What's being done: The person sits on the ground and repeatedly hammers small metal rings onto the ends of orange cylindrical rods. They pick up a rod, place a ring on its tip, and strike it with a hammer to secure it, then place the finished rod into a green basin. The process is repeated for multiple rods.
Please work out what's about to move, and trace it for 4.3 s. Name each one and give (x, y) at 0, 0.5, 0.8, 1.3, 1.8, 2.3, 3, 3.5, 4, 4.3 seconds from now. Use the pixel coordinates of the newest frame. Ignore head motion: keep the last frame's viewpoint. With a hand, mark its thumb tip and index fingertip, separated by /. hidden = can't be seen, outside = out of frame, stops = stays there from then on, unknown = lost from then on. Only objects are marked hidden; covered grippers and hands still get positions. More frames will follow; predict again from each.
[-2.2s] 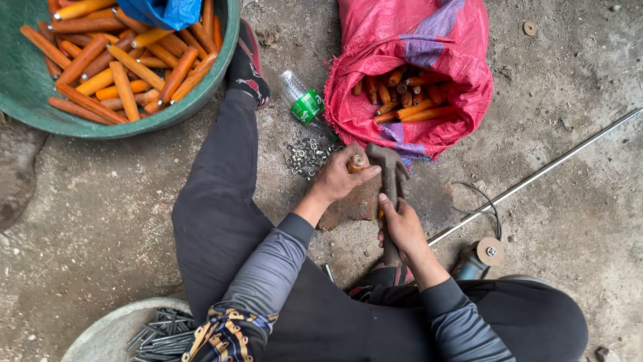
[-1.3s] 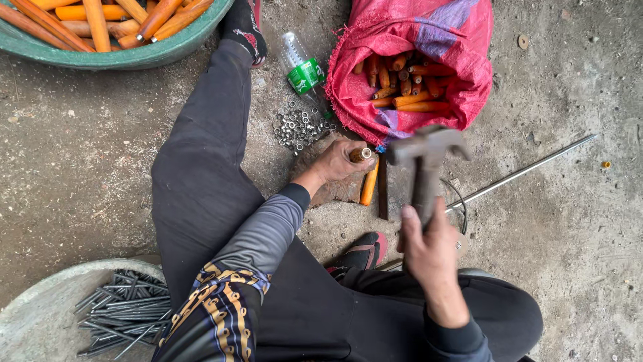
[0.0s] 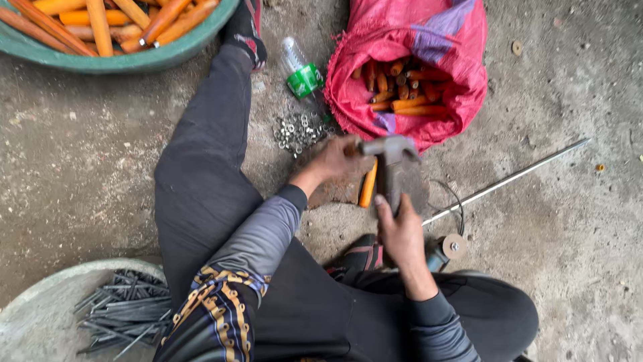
claw hammer: (390, 181) (406, 180) (406, 180) (443, 179) (428, 178) (425, 184) (436, 186) (427, 177) (408, 179) (393, 189)
light orange wooden rod: (351, 151) (361, 142) (365, 146) (370, 149) (371, 152) (378, 151) (420, 145) (375, 149) (371, 149) (382, 147)
left hand: (366, 159)/(365, 149) (372, 148)/(373, 140) (376, 159)/(377, 151) (383, 164)/(371, 161) (382, 165)/(373, 162) (393, 155)/(390, 136) (392, 160)/(393, 147) (383, 162)/(371, 161) (382, 163)/(379, 155) (380, 164)/(381, 150)
right hand: (380, 201)/(388, 210) (390, 193)/(395, 203) (389, 196)/(395, 207) (420, 203)/(424, 207) (406, 202)/(415, 209) (407, 192)/(404, 203) (411, 196)/(411, 196) (407, 200)/(409, 205) (394, 201)/(400, 207) (380, 198)/(400, 195)

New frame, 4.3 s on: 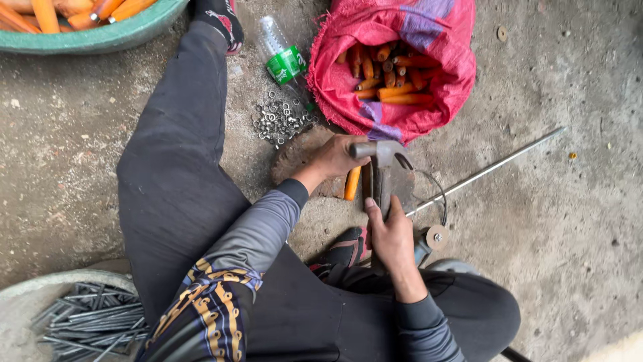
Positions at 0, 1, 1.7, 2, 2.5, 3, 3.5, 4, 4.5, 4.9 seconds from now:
claw hammer: (381, 189) (392, 200) (340, 172) (334, 169) (332, 176) stops
light orange wooden rod: (358, 146) (357, 143) (324, 114) (188, 49) outside stops
reddish orange wooden rod: hidden hidden hidden hidden hidden hidden (378, 120) (382, 170) (375, 190) (370, 190)
small metal ring: hidden hidden hidden hidden hidden hidden hidden (316, 105) (359, 146) (354, 154)
left hand: (370, 157)/(370, 142) (383, 123)/(377, 115) (320, 74)/(325, 77) (154, 2)/(181, 5) (245, 42)/(250, 43) (269, 106)/(268, 100) (273, 127)/(274, 125) (314, 105)/(313, 97) (351, 145)/(358, 139) (348, 155)/(354, 146)
right hand: (368, 194)/(389, 191) (387, 188)/(378, 203) (337, 186)/(351, 184) (334, 179)/(344, 178) (363, 132)/(366, 135) (350, 62)/(357, 55) (394, 154)/(383, 139) (381, 193)/(368, 183) (373, 212)/(372, 203) (369, 211)/(369, 211)

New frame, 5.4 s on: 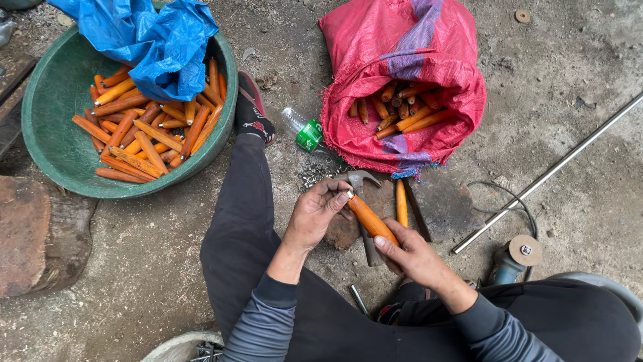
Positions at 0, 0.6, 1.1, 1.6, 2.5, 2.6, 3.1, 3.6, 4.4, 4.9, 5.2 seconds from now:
claw hammer: (363, 219) (362, 212) (403, 194) (375, 215) (380, 214) (388, 215) (416, 203) (394, 207) (376, 217) (408, 215) (395, 234)
reddish orange wooden rod: (373, 221) (318, 186) (349, 196) hidden hidden hidden (345, 204) (351, 197) (351, 195) (350, 194) (352, 200)
small metal ring: (350, 194) (320, 179) (361, 190) hidden hidden hidden (358, 165) (363, 192) (359, 169) (357, 153) (356, 153)
left hand: (343, 196)/(347, 186) (339, 179)/(329, 189) (372, 191)/(359, 197) (376, 199)/(373, 192) (377, 199)/(377, 181) (380, 195)/(373, 181) (367, 179)/(366, 164) (376, 199)/(370, 193) (373, 197)/(375, 186) (366, 177)/(364, 168) (354, 174)/(366, 176)
right hand: (376, 239)/(373, 242) (357, 230)/(375, 211) (393, 211)/(401, 210) (373, 235)/(392, 233) (373, 232)/(393, 227) (382, 234)/(399, 230) (410, 217)/(413, 228) (390, 229)/(403, 230) (370, 232)/(390, 229) (404, 209)/(402, 226) (388, 219)/(388, 233)

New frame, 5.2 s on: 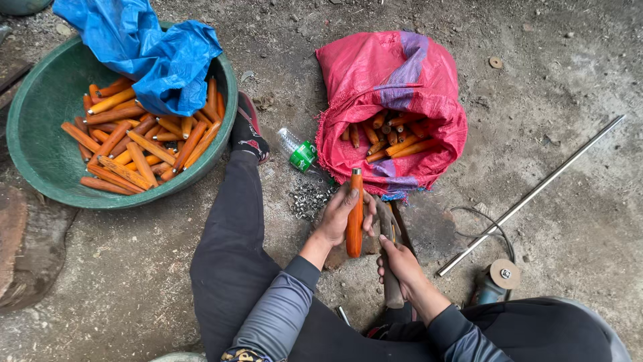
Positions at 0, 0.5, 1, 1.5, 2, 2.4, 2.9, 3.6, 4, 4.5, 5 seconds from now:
claw hammer: (389, 251) (373, 245) (391, 216) (385, 227) (378, 229) (401, 226) (372, 250) (358, 226) (367, 226) (350, 214) (350, 214)
reddish orange wooden rod: (355, 214) (349, 221) (355, 207) (353, 211) (348, 214) (344, 217) (344, 214) (176, 134) stops
mottled orange wooden rod: hidden hidden hidden hidden hidden hidden hidden (368, 135) (376, 139) (391, 143) (394, 190)
small metal ring: (357, 172) (357, 178) (359, 203) (356, 199) (353, 196) (351, 193) (331, 178) hidden hidden hidden hidden
left hand: (355, 191)/(365, 194) (343, 197)/(364, 196) (369, 211)/(361, 209) (368, 218)/(369, 211) (369, 216)/(369, 206) (361, 208)/(358, 204) (348, 190)/(342, 191) (274, 161)/(273, 160) (363, 155)/(365, 152) (371, 154)/(368, 153) (320, 179)/(325, 187)
right hand: (382, 237)/(382, 251) (362, 230)/(366, 235) (381, 232)/(387, 238) (374, 245)/(387, 248) (369, 244)/(384, 246) (388, 239)/(394, 251) (366, 253)/(379, 250) (370, 243)/(377, 238) (376, 241)/(382, 241) (389, 237)/(392, 234) (373, 225)/(367, 229)

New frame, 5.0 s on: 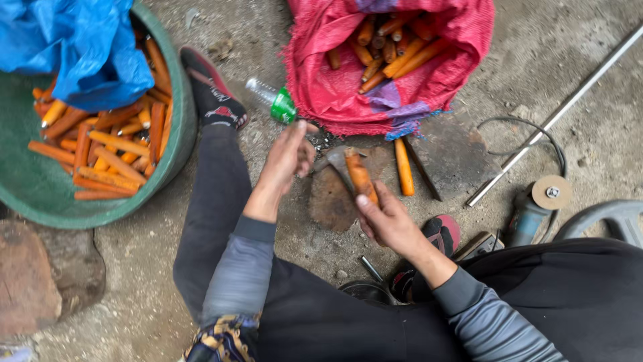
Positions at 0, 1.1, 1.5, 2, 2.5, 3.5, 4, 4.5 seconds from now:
claw hammer: (344, 176) (344, 176) (344, 176) (344, 176) (344, 176) (360, 174) (410, 171) (380, 195)
mottled orange wooden rod: (362, 181) (336, 191) (340, 206) (341, 211) (341, 213) (282, 177) (329, 176) (337, 184)
small metal ring: hidden (288, 130) (321, 156) (326, 167) (326, 171) (284, 146) (350, 156) hidden
left hand: (299, 131)/(310, 137) (293, 132)/(289, 124) (312, 156)/(324, 160) (321, 164)/(327, 167) (324, 170)/(328, 168) (314, 146)/(310, 152) (365, 162)/(359, 165) (378, 172)/(374, 158)
right hand: (360, 198)/(356, 197) (348, 196)/(356, 199) (344, 206)/(358, 198) (346, 208)/(358, 198) (348, 209)/(357, 208) (361, 200)/(380, 178) (393, 210)/(410, 197) (375, 224)/(398, 216)

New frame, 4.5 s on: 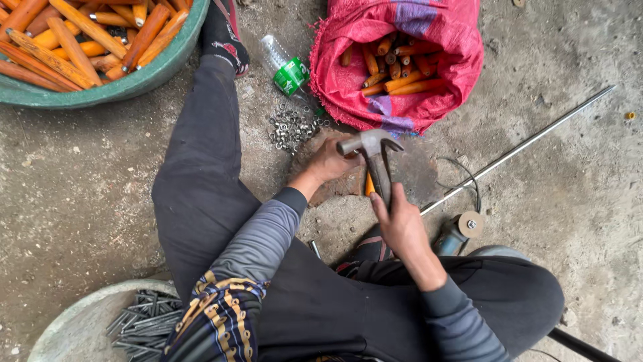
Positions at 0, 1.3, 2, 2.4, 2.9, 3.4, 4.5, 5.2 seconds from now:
claw hammer: (379, 173) (409, 167) (409, 174) (407, 185) (411, 176) (398, 177) (385, 191) (412, 189)
mottled orange wooden rod: (349, 154) (359, 147) (344, 140) (372, 149) hidden hidden (351, 166) (353, 145)
small metal ring: hidden (368, 143) (350, 106) hidden hidden hidden hidden hidden
left hand: (368, 161)/(366, 149) (370, 156)/(373, 146) (361, 125)/(354, 113) (387, 155)/(379, 152) (394, 158)/(391, 149) (391, 162)/(398, 145) (358, 140)/(364, 148) (370, 152)/(362, 148)
right hand: (372, 194)/(391, 191) (393, 203)/(408, 207) (394, 195)/(402, 202) (395, 199)/(400, 202) (399, 187)/(414, 187) (385, 185)/(406, 179) (377, 202)/(383, 210) (406, 191)/(401, 202)

